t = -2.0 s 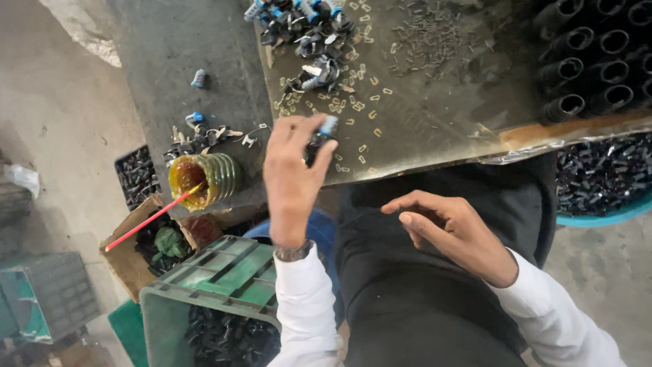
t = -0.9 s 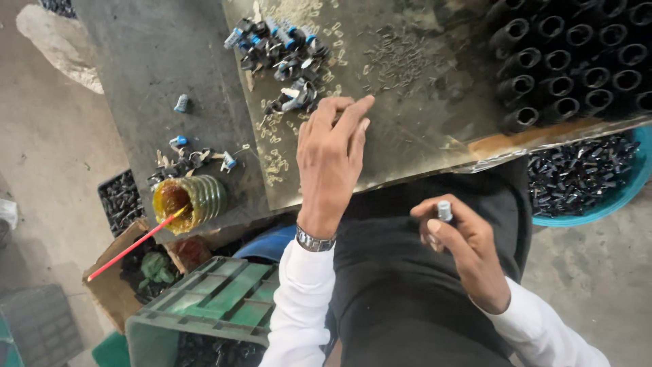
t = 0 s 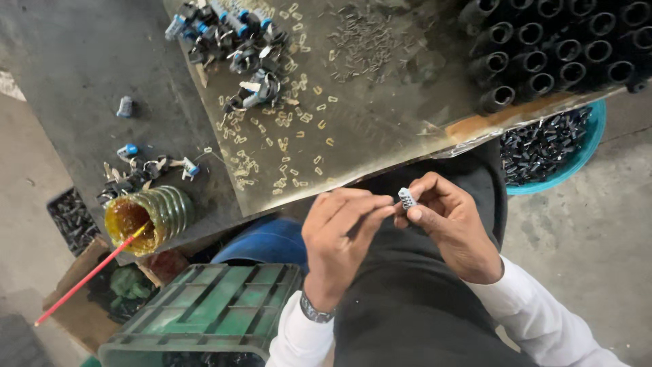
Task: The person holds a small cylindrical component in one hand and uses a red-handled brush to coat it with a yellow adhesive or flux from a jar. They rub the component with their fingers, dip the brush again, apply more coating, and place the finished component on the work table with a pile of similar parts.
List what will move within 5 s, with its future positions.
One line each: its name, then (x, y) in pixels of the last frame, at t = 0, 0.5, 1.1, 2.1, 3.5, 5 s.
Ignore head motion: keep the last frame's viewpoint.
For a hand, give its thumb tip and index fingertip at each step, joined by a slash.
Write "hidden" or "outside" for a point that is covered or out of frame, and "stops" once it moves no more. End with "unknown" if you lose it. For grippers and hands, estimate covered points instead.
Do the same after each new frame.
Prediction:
red-handled brush: (92, 274) (92, 274) (92, 274) (84, 288) (292, 227) (97, 291)
lock cylinder with keys: (406, 200) (401, 200) (395, 200) (364, 219) (383, 208) hidden
lock cylinder with keys: (254, 99) (254, 99) (254, 99) (254, 99) (254, 99) (240, 120)
left hand: (386, 207)/(382, 197) (383, 205)/(379, 198) (382, 207)/(377, 199) (57, 303)/(80, 285) (251, 236)/(269, 225) (241, 128)/(226, 124)
right hand: (411, 211)/(411, 201) (400, 213)/(409, 198) (398, 212)/(411, 199) (374, 231)/(366, 215) (397, 218)/(395, 209) (431, 193)/(433, 182)

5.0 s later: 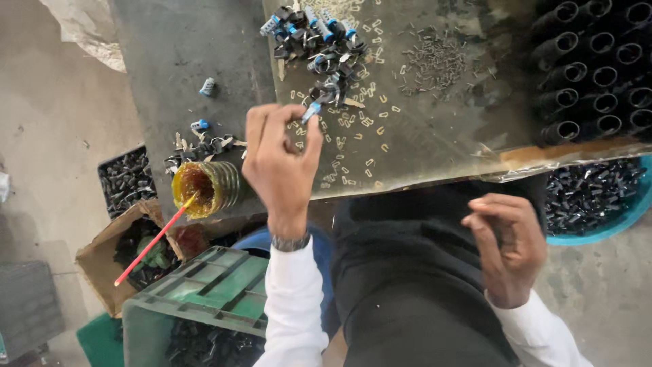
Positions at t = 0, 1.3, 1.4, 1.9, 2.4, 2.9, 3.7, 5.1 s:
lock cylinder with keys: (310, 113) (443, 205) (444, 201) (444, 204) (443, 220) (442, 242) (446, 273) (368, 263)
left hand: (312, 119)/(301, 113) (403, 152)/(409, 126) (418, 162)/(416, 128) (403, 198)/(407, 188) (423, 219)/(421, 210) (428, 240)/(427, 232) (434, 274)/(435, 268) (349, 262)/(351, 263)
right hand: (475, 212)/(479, 201) (456, 204)/(428, 209) (452, 205)/(428, 204) (451, 213)/(445, 206) (440, 229)/(450, 211) (439, 252)/(448, 235) (453, 285)/(458, 273) (366, 272)/(368, 260)

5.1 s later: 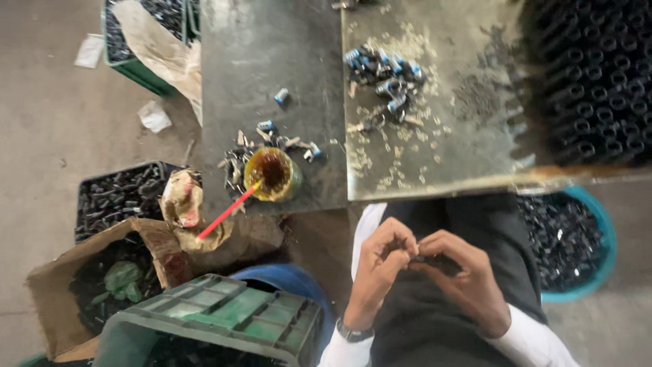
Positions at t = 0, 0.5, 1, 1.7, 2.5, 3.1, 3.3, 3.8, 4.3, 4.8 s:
red-handled brush: (229, 212) (229, 212) (229, 212) (229, 212) (229, 212) (240, 200) (233, 209) (267, 193) (365, 175) (396, 187)
lock cylinder with keys: (418, 262) (431, 245) (439, 235) (420, 239) (458, 224) (493, 222) (500, 213) (421, 201) (441, 195) (471, 201)
left hand: (406, 254)/(411, 252) (417, 242)/(424, 239) (424, 231)/(432, 225) (405, 234)/(416, 230) (285, 229)/(272, 225) (240, 197)/(238, 199) (228, 203)/(229, 206) (241, 192)/(251, 195) (343, 162)/(344, 167) (376, 176)/(375, 180)
right hand: (417, 269)/(423, 254) (426, 255)/(432, 242) (431, 246)/(437, 235) (415, 253)/(421, 237) (458, 226)/(453, 210) (503, 226)/(498, 209) (508, 219)/(504, 201) (433, 211)/(433, 190) (447, 208)/(458, 186) (472, 215)/(489, 194)

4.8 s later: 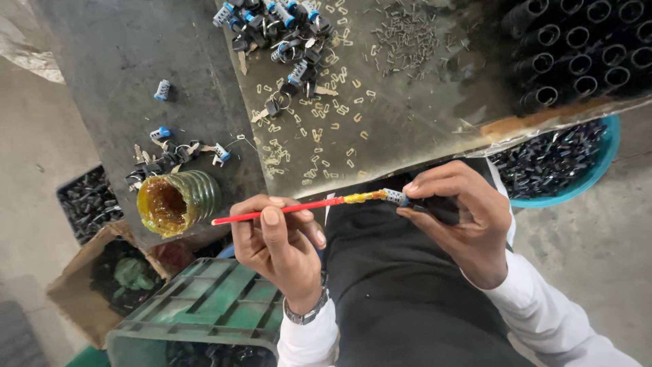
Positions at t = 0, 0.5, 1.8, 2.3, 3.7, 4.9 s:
red-handled brush: (300, 208) (313, 199) (104, 238) (104, 238) (104, 238) (92, 243)
lock cylinder with keys: (296, 74) (296, 74) (288, 91) (429, 196) (423, 195) (412, 195)
left hand: (265, 208)/(274, 205) (280, 198)/(288, 196) (295, 104)/(281, 97) (381, 134)/(385, 111) (415, 196)/(414, 186) (94, 255)/(88, 244)
right hand: (402, 212)/(416, 190) (407, 211)/(422, 189) (426, 212)/(431, 192) (423, 201)/(406, 203) (429, 206)/(435, 202) (416, 208)/(417, 201)

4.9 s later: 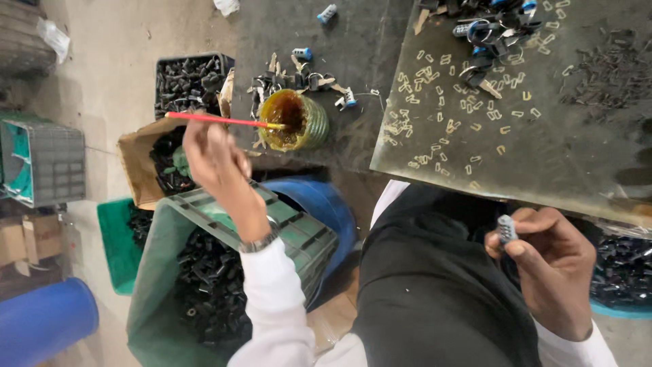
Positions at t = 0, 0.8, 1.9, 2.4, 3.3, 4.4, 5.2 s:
red-handled brush: (226, 121) (289, 173) (444, 180) (325, 166) (233, 112) stops
lock cylinder with keys: (506, 229) (494, 225) (519, 232) (544, 238) hidden hidden hidden
lock cylinder with keys: (477, 69) (477, 69) (477, 69) (476, 69) (474, 68) (550, 249) (539, 244)
left hand: (215, 132)/(212, 119) (238, 174)/(261, 171) (423, 155)/(427, 167) (285, 167)/(301, 169) (487, 70)/(479, 63) (530, 162)/(540, 127) (497, 198)/(503, 188)
right hand: (511, 243)/(516, 238) (498, 239)/(506, 233) (516, 248)/(533, 237) (556, 256)/(568, 246) (629, 268)/(643, 265) (566, 265)/(540, 231) (521, 247)/(525, 235)

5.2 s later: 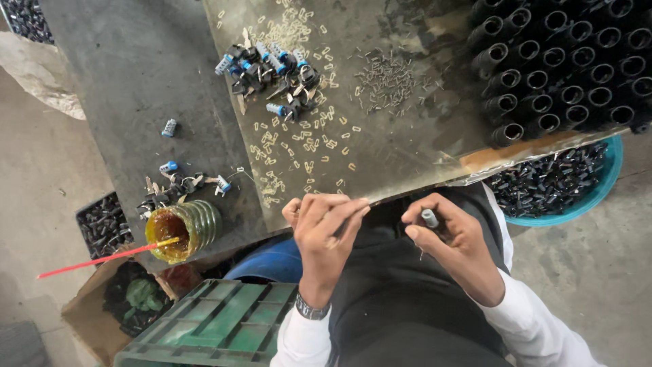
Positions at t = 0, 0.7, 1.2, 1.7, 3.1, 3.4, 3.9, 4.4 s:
lock cylinder with keys: (430, 219) (413, 196) (403, 183) (408, 176) (426, 179) (423, 191) (415, 193) (414, 193)
left hand: (365, 208)/(361, 200) (377, 197)/(372, 188) (366, 174)/(366, 170) (379, 181)/(377, 169) (367, 190)/(365, 184) (388, 202)/(384, 198) (396, 200)/(392, 194) (400, 196)/(396, 193)
right hand: (411, 233)/(410, 221) (392, 196)/(394, 186) (387, 183)/(392, 175) (394, 178)/(396, 170) (428, 190)/(399, 168) (427, 196)/(406, 175) (423, 203)/(411, 176) (413, 208)/(432, 200)

